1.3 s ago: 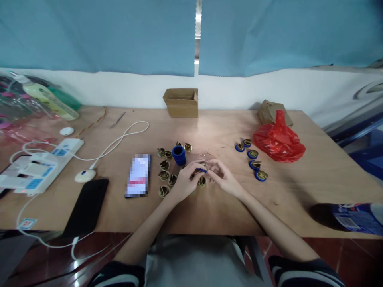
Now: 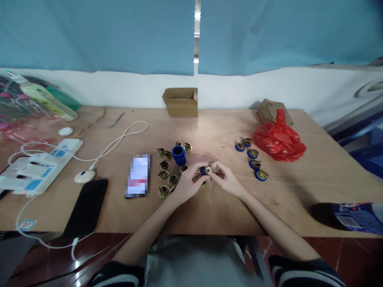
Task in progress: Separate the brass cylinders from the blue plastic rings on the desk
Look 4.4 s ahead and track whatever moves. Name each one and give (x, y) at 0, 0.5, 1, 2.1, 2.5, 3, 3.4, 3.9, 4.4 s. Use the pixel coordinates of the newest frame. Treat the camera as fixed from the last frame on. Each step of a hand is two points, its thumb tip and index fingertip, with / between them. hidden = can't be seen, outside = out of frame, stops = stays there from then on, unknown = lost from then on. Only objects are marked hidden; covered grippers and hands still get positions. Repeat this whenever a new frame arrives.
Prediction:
blue plastic ring: (203, 171) (203, 171) (203, 171) (179, 152) (177, 149) stops
left hand: (206, 176)/(208, 165) (207, 176)/(208, 167) (207, 176)/(208, 167) (184, 159)/(179, 145) (181, 152)/(174, 137) (208, 173)/(212, 163) (202, 172)/(207, 161) (199, 173)/(205, 164) (200, 173)/(209, 167)
right hand: (208, 172)/(215, 174) (208, 172)/(213, 174) (207, 172)/(214, 173) (211, 163)/(215, 169) (211, 164)/(215, 170) (212, 166)/(215, 169) (207, 176)/(207, 176) (205, 178)/(206, 173) (206, 179)/(210, 180)

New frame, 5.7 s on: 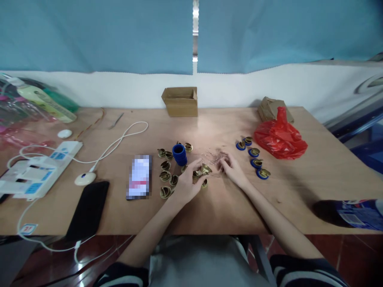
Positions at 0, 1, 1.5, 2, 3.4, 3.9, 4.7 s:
brass cylinder: (204, 170) (206, 172) (208, 171) (211, 175) (209, 174) (209, 174) hidden
brass cylinder in blue ring: (254, 152) (254, 152) (254, 152) (254, 152) (254, 152) (254, 155) (211, 171)
left hand: (205, 174)/(201, 161) (206, 176)/(204, 172) (208, 175)/(206, 170) (209, 178)/(210, 172) (206, 174)/(207, 178) (206, 175)/(208, 176) (206, 175)/(208, 171)
right hand: (219, 158)/(218, 153) (210, 173)/(209, 167) (211, 168)/(211, 170) (212, 168)/(218, 176) unknown

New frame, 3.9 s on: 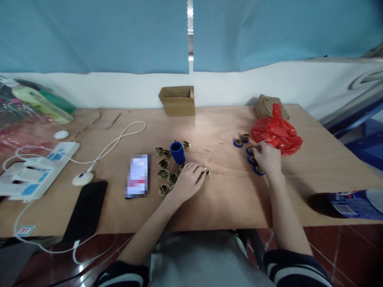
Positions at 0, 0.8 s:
brass cylinder in blue ring: (251, 151) (208, 167)
right hand: (254, 148)/(255, 150) (213, 162)/(216, 165)

